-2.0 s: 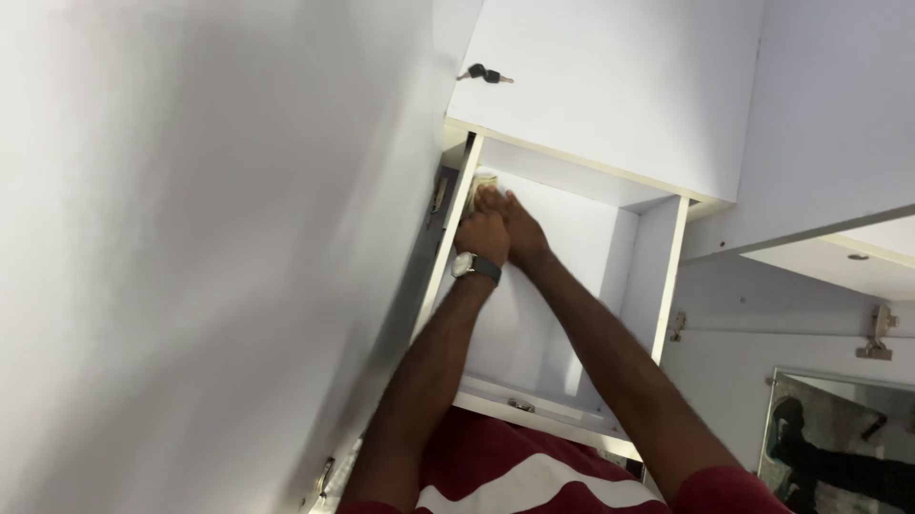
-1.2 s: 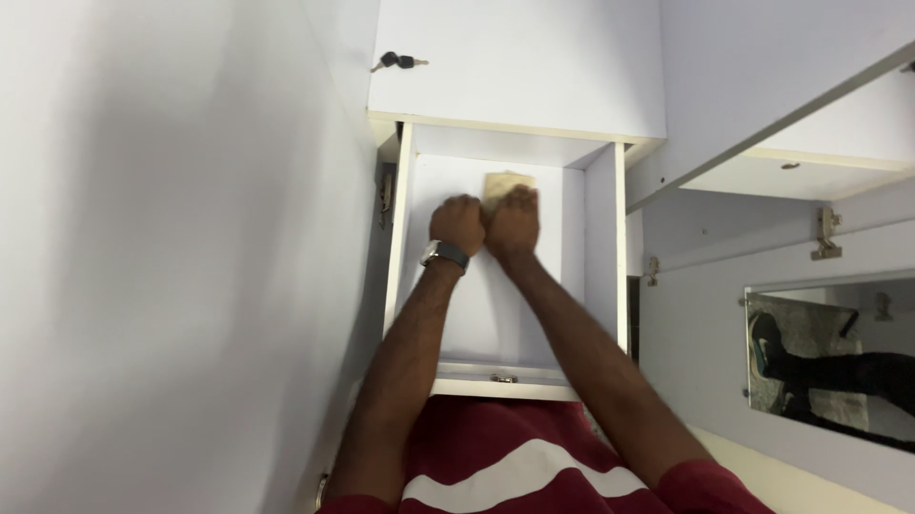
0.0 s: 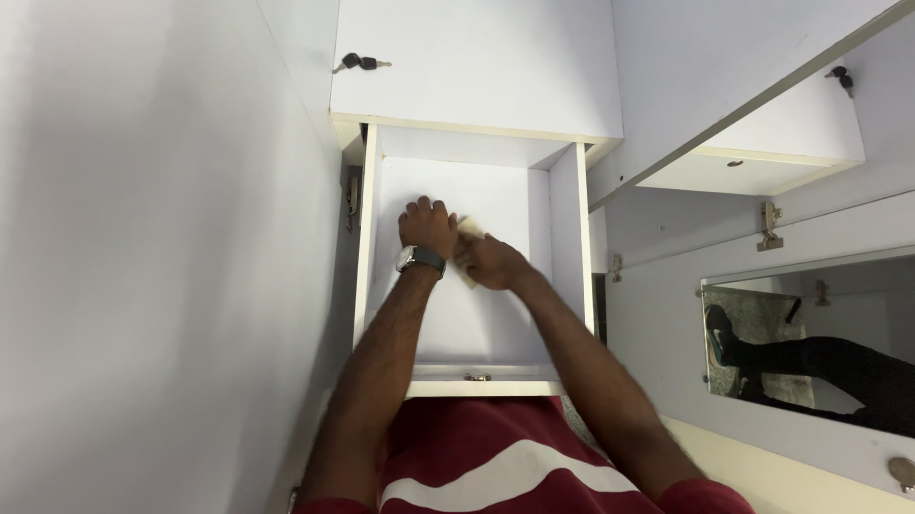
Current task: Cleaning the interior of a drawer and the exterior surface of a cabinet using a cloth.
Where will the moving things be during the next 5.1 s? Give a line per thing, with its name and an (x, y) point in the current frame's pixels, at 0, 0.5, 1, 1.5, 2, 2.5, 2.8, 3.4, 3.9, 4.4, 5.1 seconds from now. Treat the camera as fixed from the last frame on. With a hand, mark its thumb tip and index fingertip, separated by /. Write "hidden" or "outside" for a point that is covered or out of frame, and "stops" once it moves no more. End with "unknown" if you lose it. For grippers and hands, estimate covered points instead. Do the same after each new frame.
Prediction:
beige cleaning cloth: (469, 246) (491, 211) (423, 212) (451, 229) (446, 184) (479, 226) (473, 194) (464, 237) (519, 252) (409, 239) (458, 298)
left hand: (455, 215)/(436, 206) (487, 238)/(491, 217) (451, 224)/(431, 230) (443, 218)/(433, 219) (446, 235)/(442, 198) (447, 221)/(445, 215) (435, 238)/(427, 220) (478, 261)/(470, 230) (531, 273)/(542, 254) (430, 254)/(406, 223) (460, 297)/(438, 296)
right hand: (466, 271)/(459, 268) (521, 222)/(511, 208) (509, 229)/(504, 213) (481, 242)/(471, 221) (461, 245)/(468, 210) (459, 244)/(457, 207) (456, 201)/(472, 170) (464, 269)/(453, 236) (557, 231)/(538, 212) (554, 232)/(537, 213) (500, 275)/(491, 256)

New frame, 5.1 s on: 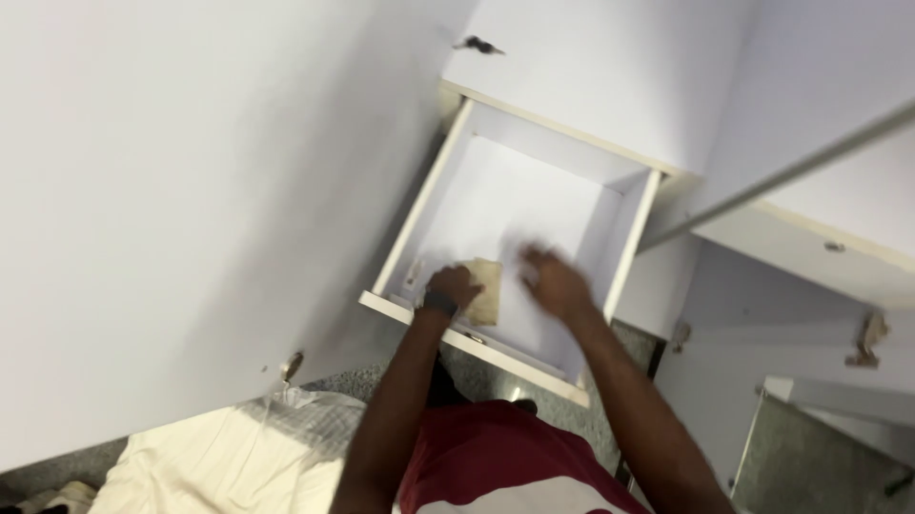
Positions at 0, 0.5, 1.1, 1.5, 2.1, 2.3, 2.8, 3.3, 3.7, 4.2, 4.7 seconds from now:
beige cleaning cloth: (479, 290) (517, 193) (447, 284) (535, 186) (583, 245) (580, 247) (544, 278) (502, 229) (482, 267) (495, 195) (482, 308)
left hand: (480, 289)/(461, 282) (474, 312)/(453, 326) (457, 303)/(441, 302) (457, 312)/(437, 313) (512, 292)/(502, 275) (569, 270)/(573, 233) (569, 317)/(575, 292) (532, 262)/(520, 215) (484, 255)/(483, 230) (452, 306)/(443, 300) (453, 322)/(446, 315)
right hand: (522, 277)/(520, 258) (499, 205)/(507, 177) (460, 319)/(450, 308) (521, 205)/(530, 175) (568, 257)/(603, 237) (585, 243)/(600, 226) (591, 250)/(597, 244) (585, 253)/(601, 235) (489, 301)/(482, 254) (467, 234)/(481, 199) (519, 318)/(475, 324)

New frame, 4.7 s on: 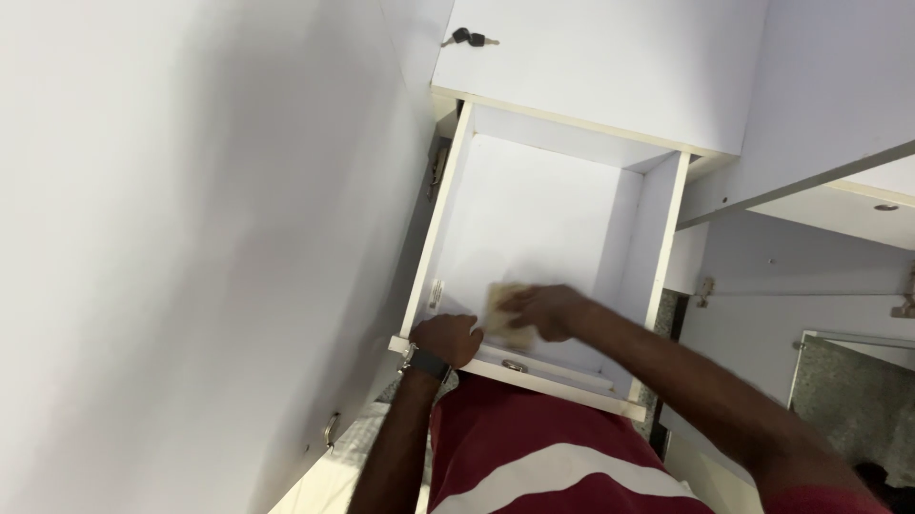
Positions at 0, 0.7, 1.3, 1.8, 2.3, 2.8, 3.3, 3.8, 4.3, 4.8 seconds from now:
beige cleaning cloth: (508, 311) (503, 316) (498, 321) (559, 343) (476, 333) (528, 344) (581, 354) (568, 347) (542, 301) (514, 252)
left hand: (480, 330)/(470, 322) (548, 324)/(534, 334) (493, 329)/(472, 336) (553, 356)/(545, 356) (461, 327)/(455, 325) (475, 327)/(473, 325) (558, 345)/(552, 343) (569, 341)/(559, 336) (509, 333)/(497, 328) (476, 252)/(479, 231)
right hand: (547, 317)/(501, 328) (549, 339)/(545, 337) (515, 334)/(505, 331) (570, 361)/(571, 364) (489, 342)/(488, 336) (479, 333)/(481, 323) (603, 338)/(604, 335) (583, 345)/(591, 353) (516, 337)/(524, 343) (542, 269)/(524, 268)

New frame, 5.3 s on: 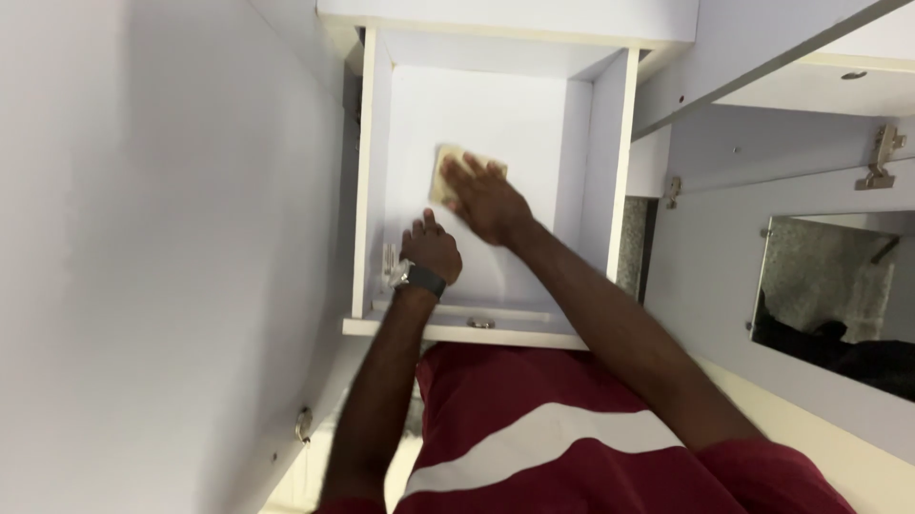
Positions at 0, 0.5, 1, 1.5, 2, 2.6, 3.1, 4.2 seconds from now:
beige cleaning cloth: (462, 174) (458, 104) (520, 110) (559, 200) (544, 276) (529, 280) (515, 283) (526, 284)
left hand: (448, 249)/(435, 229) (452, 262)/(440, 220) (446, 255)/(424, 218) (458, 249)/(434, 215) (479, 270)/(455, 278) (452, 301)/(439, 270) (505, 272)/(498, 285) (530, 316)/(529, 305)
right hand: (448, 204)/(444, 167) (434, 124)/(450, 83) (492, 141)/(516, 93) (513, 231)/(566, 186) (536, 285)/(543, 289) (447, 288)/(432, 287) (513, 279)/(519, 292) (543, 317)/(540, 288)

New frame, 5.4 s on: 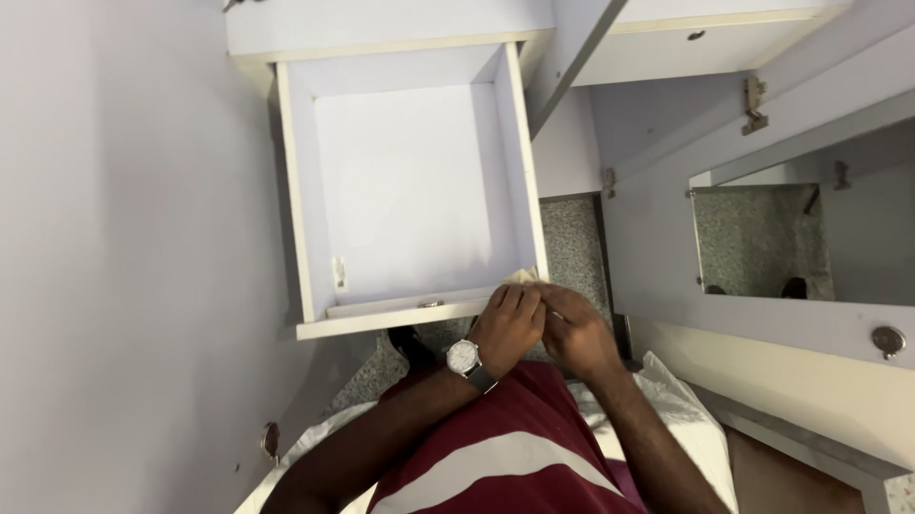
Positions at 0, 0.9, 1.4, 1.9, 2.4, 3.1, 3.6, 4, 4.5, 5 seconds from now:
beige cleaning cloth: (523, 280) (539, 191) (536, 209) (546, 280) (506, 301) (332, 305) (344, 325) (353, 341) (365, 361) (373, 346)
left hand: (526, 315)/(531, 299) (546, 216)/(549, 196) (543, 238)/(540, 235) (549, 310)/(545, 306) (504, 328)/(505, 312) (328, 337)/(323, 310) (398, 324)/(400, 300) (457, 321)/(468, 299) (350, 335)/(344, 352) (340, 315)/(351, 330)
right hand: (546, 316)/(540, 302) (553, 214)/(547, 202) (552, 231)/(550, 223) (571, 307)/(563, 292) (520, 327)/(516, 313) (359, 334)/(343, 331) (417, 331)/(404, 324) (478, 326)/(470, 319) (530, 324)/(536, 317) (534, 311)/(530, 306)

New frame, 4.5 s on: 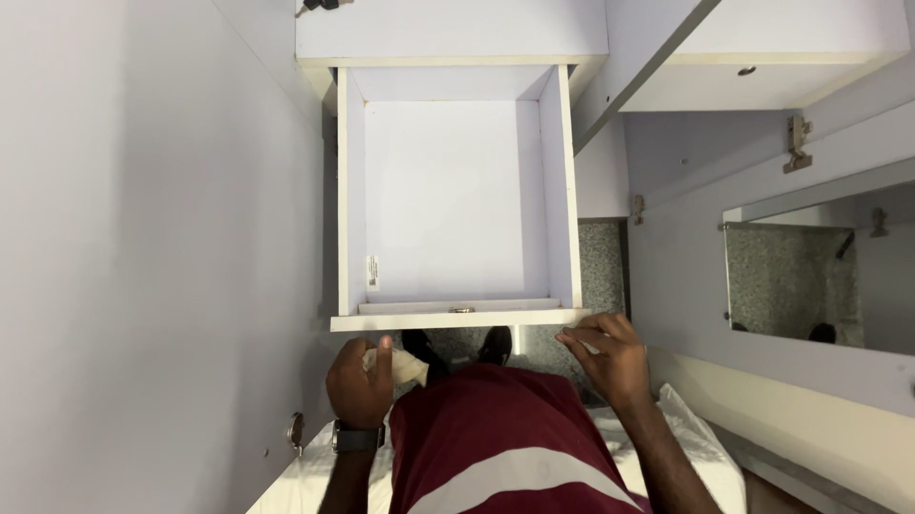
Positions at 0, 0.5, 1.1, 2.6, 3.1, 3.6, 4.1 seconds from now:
beige cleaning cloth: (397, 367) (403, 353) (380, 275) (398, 168) (411, 228) (364, 177) hidden
white drawer: (456, 197) (455, 197) (437, 161) (369, 30) (328, 20) stops
bunch of black-headed keys: (320, 4) (320, 4) (320, 4) (320, 4) (320, 4) (275, 36) (409, 100)
left hand: (385, 340)/(377, 357) (374, 320)/(382, 336) (352, 242)/(358, 255) (374, 131)/(348, 97) (421, 228)/(424, 217) (377, 173)/(369, 147) (387, 96)/(360, 45)
right hand: (564, 339)/(570, 333) (570, 326)/(566, 320) (548, 245)/(543, 243) (511, 76)/(513, 44) (325, 51)/outside (314, 84)/(304, 52) (421, 117)/(426, 112)

